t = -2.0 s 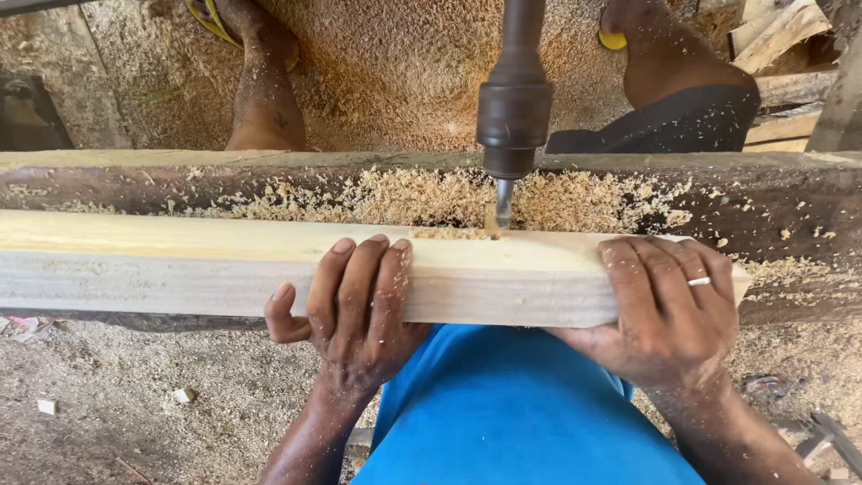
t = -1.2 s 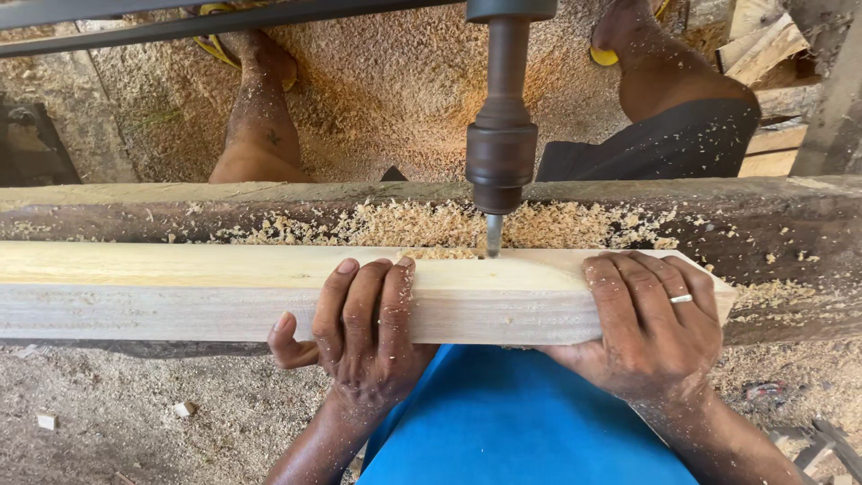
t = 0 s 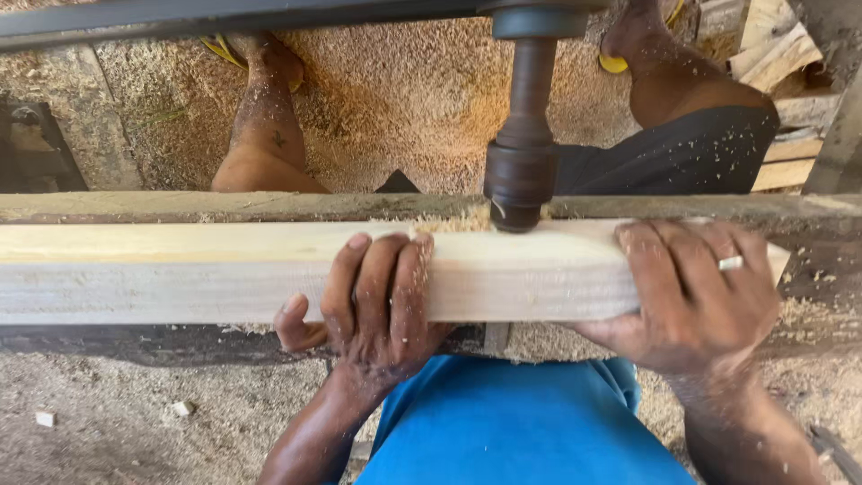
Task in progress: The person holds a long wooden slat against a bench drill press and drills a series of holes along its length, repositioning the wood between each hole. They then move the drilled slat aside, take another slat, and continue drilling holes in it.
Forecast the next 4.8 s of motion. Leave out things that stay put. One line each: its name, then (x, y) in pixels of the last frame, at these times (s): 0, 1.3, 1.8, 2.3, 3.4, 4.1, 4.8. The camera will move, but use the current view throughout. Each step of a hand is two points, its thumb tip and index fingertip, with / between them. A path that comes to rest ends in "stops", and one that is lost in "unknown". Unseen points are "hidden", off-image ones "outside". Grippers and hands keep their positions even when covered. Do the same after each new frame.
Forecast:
long pale wooden slat: (391, 273) (366, 308) (366, 306) (372, 303) (365, 314) (356, 307) (360, 302)
left hand: (426, 273)/(413, 241) (433, 310)/(407, 291) (425, 307)/(403, 284) (401, 306)/(400, 280) (430, 321)/(398, 294) (422, 312)/(397, 290) (412, 304)/(391, 278)
right hand: (552, 302)/(635, 239) (524, 341)/(602, 289) (530, 330)/(605, 283) (543, 318)/(608, 277) (512, 343)/(594, 292) (509, 338)/(589, 286) (514, 324)/(596, 278)

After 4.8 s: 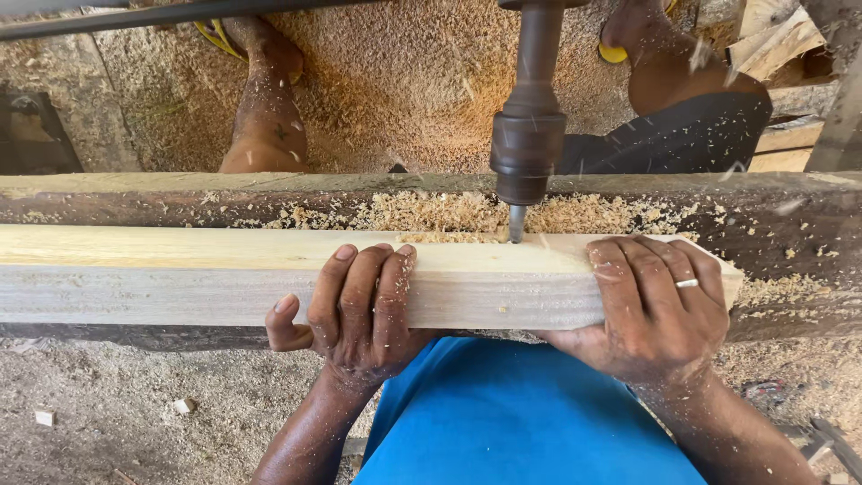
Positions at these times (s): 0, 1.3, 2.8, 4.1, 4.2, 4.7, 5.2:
long pale wooden slat: (368, 279) (375, 285) (387, 271) (398, 265) (402, 264) (404, 272) (356, 268)
left hand: (419, 281)/(398, 256) (457, 284)/(405, 253) (538, 292)/(469, 249) (530, 319)/(446, 240) (533, 314)/(451, 239) (411, 279)/(406, 238) (349, 271)/(328, 231)
right hand: (522, 299)/(603, 251) (566, 328)/(605, 253) (640, 323)/(660, 242) (664, 316)/(707, 242) (664, 315)/(713, 237) (615, 304)/(685, 246) (555, 312)/(598, 235)

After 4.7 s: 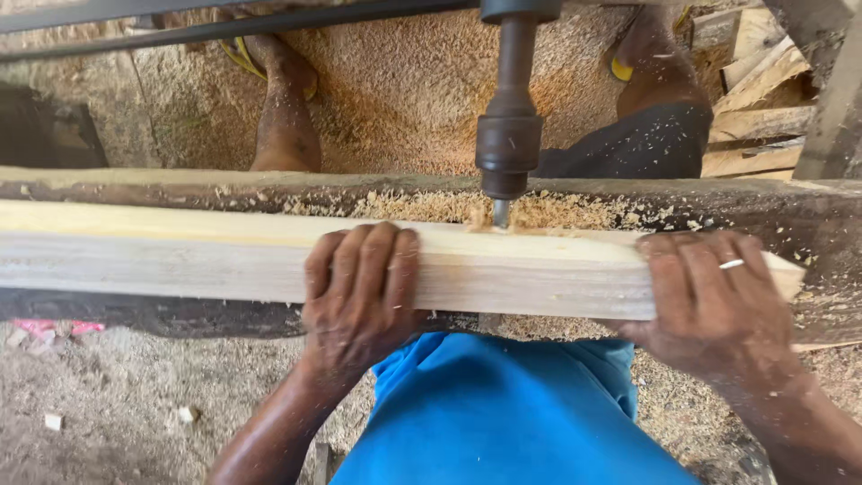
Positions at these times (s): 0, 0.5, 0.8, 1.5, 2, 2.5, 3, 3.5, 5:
long pale wooden slat: (397, 264) (352, 257) (384, 252) (389, 252) (407, 252) (413, 255) (358, 252) (405, 246) (401, 236)
left hand: (403, 270)/(399, 230) (345, 261)/(326, 221) (409, 257)/(370, 212) (436, 261)/(418, 211) (459, 265)/(445, 212) (448, 265)/(439, 221) (370, 256)/(325, 220) (497, 275)/(456, 218) (508, 273)/(447, 192)
right hand: (600, 302)/(663, 244) (540, 306)/(578, 230) (585, 300)/(631, 218) (632, 294)/(676, 214) (655, 293)/(700, 216) (636, 295)/(693, 220) (530, 292)/(577, 222) (645, 276)/(710, 212) (608, 281)/(704, 210)

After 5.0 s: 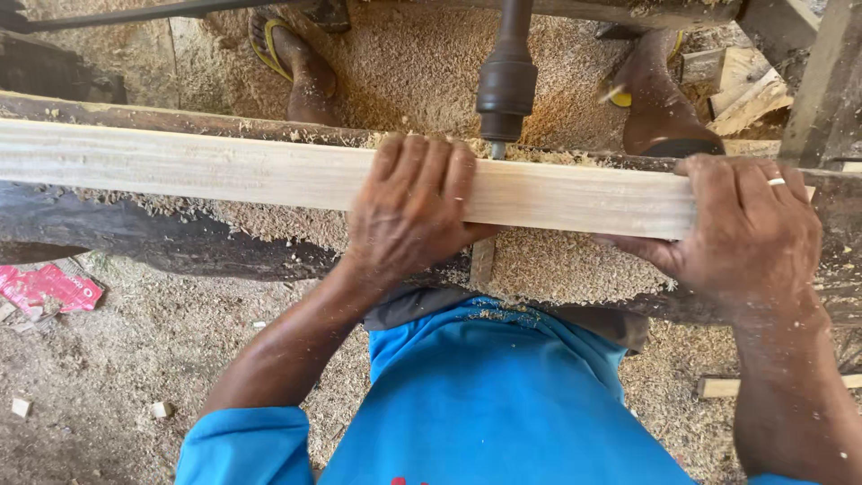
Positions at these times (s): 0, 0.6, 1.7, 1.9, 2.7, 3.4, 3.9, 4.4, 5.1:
long pale wooden slat: (401, 183) (349, 177) (393, 180) (367, 179) (349, 235) (312, 220) (304, 212) (304, 208) (300, 206)
left hand: (499, 231)/(447, 142) (414, 221)/(349, 145) (508, 230)/(457, 143) (458, 224)/(407, 137) (359, 256)/(301, 215) (421, 253)/(387, 182) (423, 248)/(384, 194) (421, 233)/(415, 199) (419, 225)/(418, 191)
right hand: (592, 238)/(681, 169) (504, 232)/(579, 173) (585, 243)/(679, 185) (533, 231)/(623, 179) (566, 267)/(611, 249) (510, 281)/(551, 214) (568, 223)/(566, 222) (565, 226)/(566, 222) (569, 218)/(569, 217)

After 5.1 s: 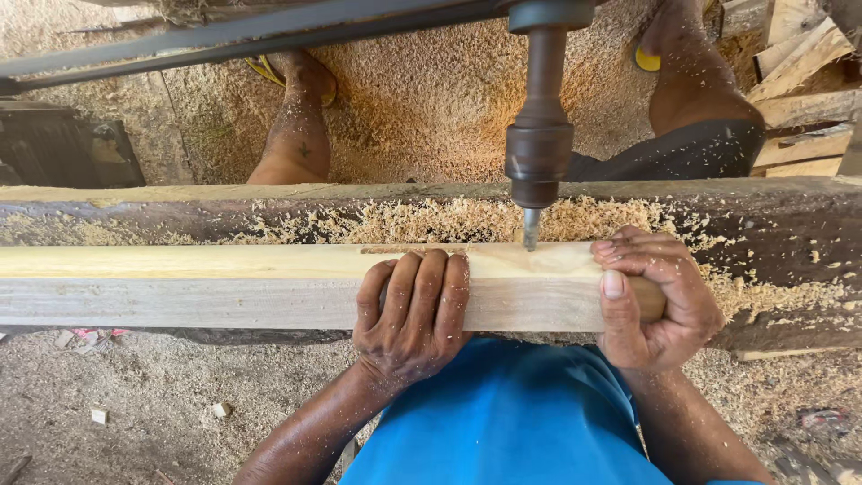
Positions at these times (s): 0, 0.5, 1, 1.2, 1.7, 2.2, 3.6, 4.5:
long pale wooden slat: (331, 287) (344, 282) (345, 269) (344, 272) (345, 262) (338, 297) (338, 279) (332, 301)
left hand: (455, 285)/(450, 252) (447, 278)/(448, 242) (462, 259)/(450, 223) (458, 268)/(446, 234) (453, 261)/(447, 221) (469, 307)/(430, 265) (460, 282)/(429, 248) (452, 295)/(422, 266)
right hand: (619, 271)/(618, 267) (617, 260)/(613, 253) (623, 241)/(619, 235) (621, 256)/(617, 243) (626, 235)/(618, 230) (592, 299)/(589, 291) (592, 269)/(592, 261) (590, 289)/(586, 282)

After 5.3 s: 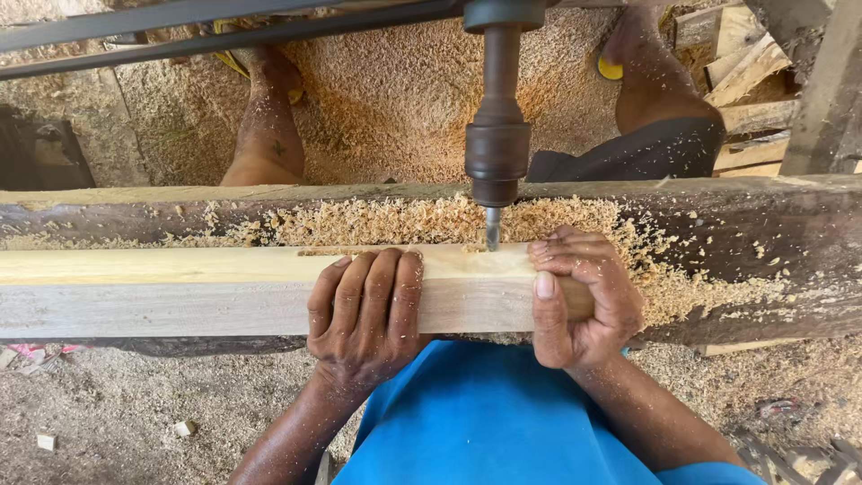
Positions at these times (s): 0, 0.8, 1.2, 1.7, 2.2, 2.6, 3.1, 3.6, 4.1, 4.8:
long pale wooden slat: (296, 291) (294, 278) (295, 264) (291, 289) (294, 285) (299, 262) (284, 290) (290, 284) (291, 284) (290, 277)
left hand: (435, 285)/(407, 252) (403, 269)/(407, 237) (413, 259)/(407, 227) (430, 295)/(405, 257) (445, 287)/(426, 256) (443, 255)/(435, 222) (446, 292)/(422, 264) (443, 283)/(419, 253) (450, 284)/(423, 252) (436, 272)/(423, 242)
right hand: (546, 276)/(545, 267) (553, 256)/(551, 248) (554, 241)/(553, 234) (551, 284)/(551, 277) (552, 273)/(546, 270) (572, 235)/(565, 236) (551, 276)/(547, 278) (548, 267)/(545, 268) (548, 267)/(547, 269) (551, 253)/(549, 255)

